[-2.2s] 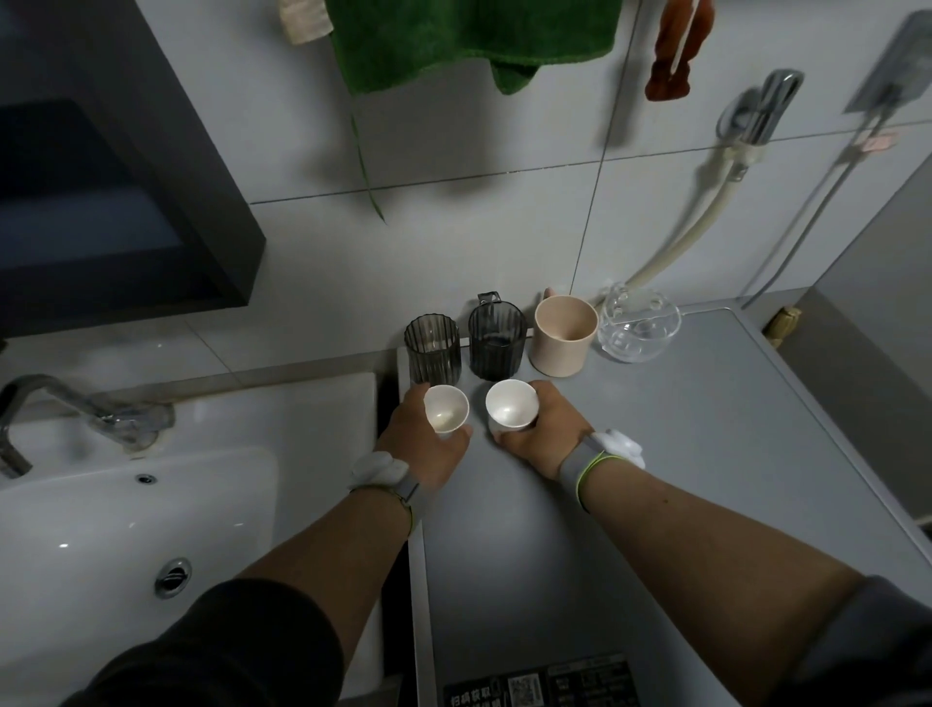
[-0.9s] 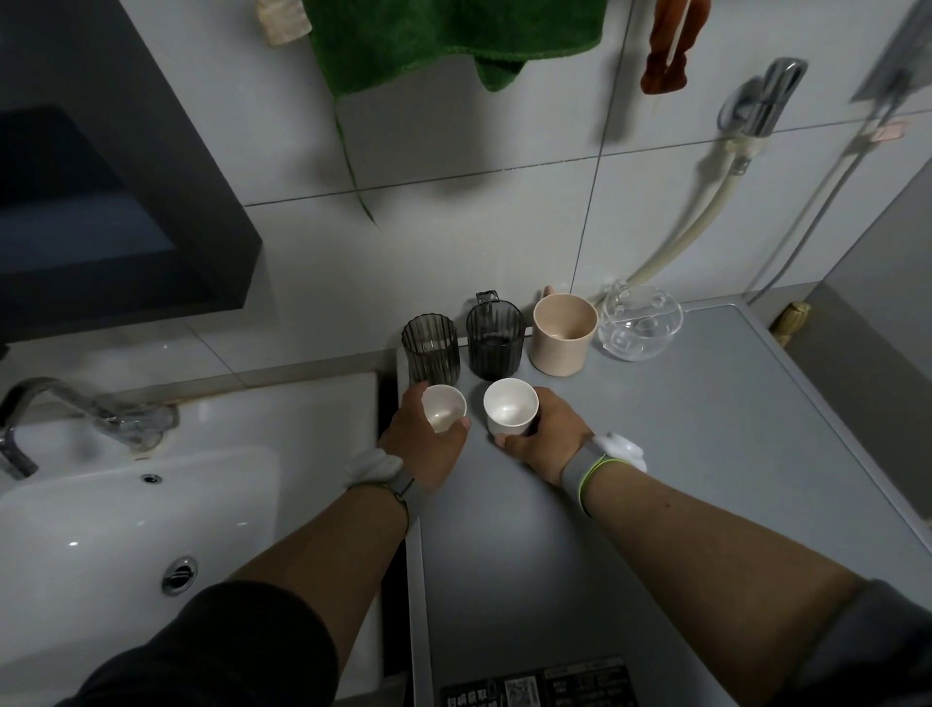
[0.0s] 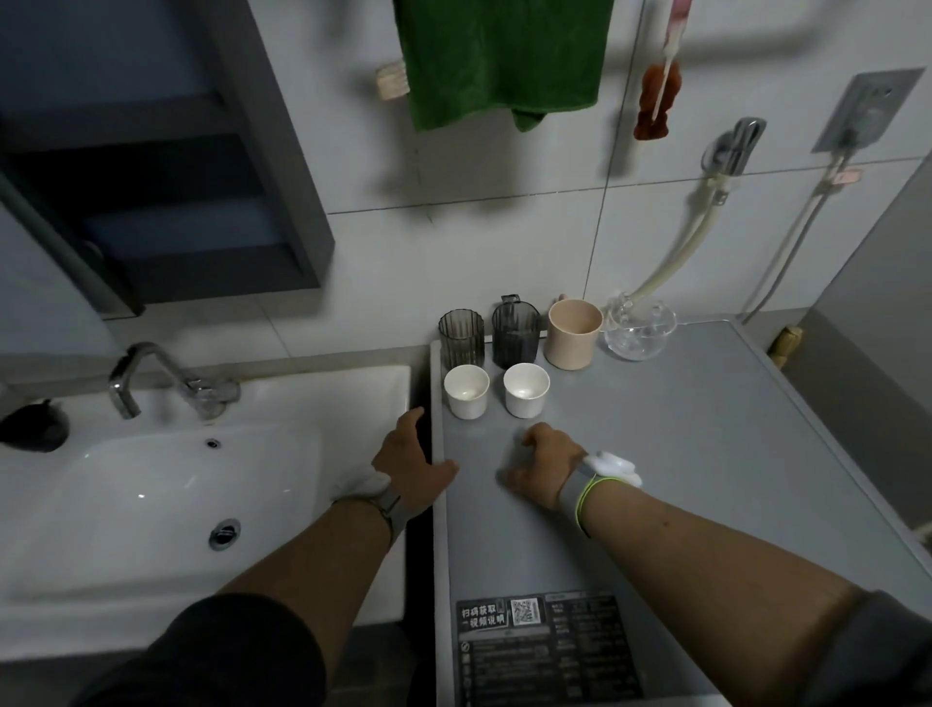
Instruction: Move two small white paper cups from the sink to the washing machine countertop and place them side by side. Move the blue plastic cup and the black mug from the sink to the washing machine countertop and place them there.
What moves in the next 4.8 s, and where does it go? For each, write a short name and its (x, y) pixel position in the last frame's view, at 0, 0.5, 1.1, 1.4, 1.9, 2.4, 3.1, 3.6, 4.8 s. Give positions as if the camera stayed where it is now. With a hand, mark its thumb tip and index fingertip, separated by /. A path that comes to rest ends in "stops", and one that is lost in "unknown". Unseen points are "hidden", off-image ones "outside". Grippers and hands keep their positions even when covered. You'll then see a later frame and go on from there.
black mug: (32, 427) (32, 427) (32, 427) (32, 427) (32, 427) (32, 427) (32, 427) (36, 427) outside
left hand: (459, 459)/(416, 408) (360, 492)/(332, 447) (52, 587)/(47, 542) outside outside outside outside outside outside
right hand: (498, 474)/(526, 440) (390, 510)/(402, 477) (108, 579)/(130, 552) outside/(8, 588) outside outside (34, 458)/(51, 429) (47, 446)/(64, 439) outside

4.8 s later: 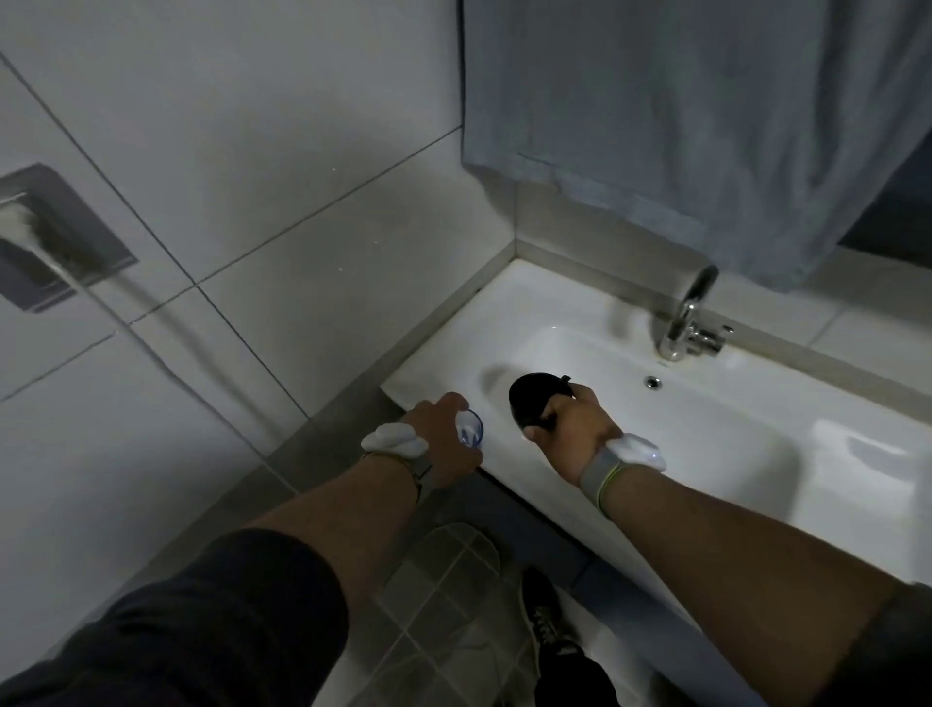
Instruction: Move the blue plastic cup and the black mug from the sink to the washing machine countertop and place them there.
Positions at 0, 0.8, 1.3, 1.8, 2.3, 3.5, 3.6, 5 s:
blue plastic cup: (467, 430) (753, 575) outside outside outside outside outside outside
black mug: (537, 401) (908, 614) outside outside outside outside outside outside
left hand: (480, 456)/(465, 407) (773, 635)/(767, 541) outside outside outside outside outside outside
right hand: (523, 431)/(544, 430) (858, 640)/(897, 648) outside outside outside outside outside outside

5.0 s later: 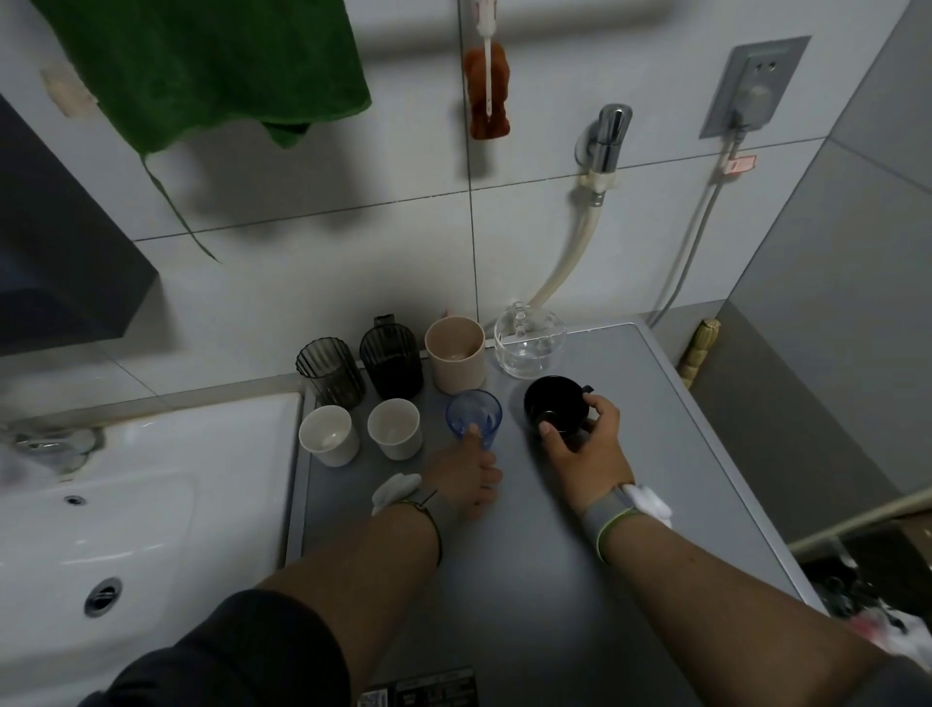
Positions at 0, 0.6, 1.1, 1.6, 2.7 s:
left hand: (472, 424)/(496, 465) (464, 419)/(474, 456) (459, 415)/(474, 452) (463, 411)/(471, 453) (454, 411)/(481, 449)

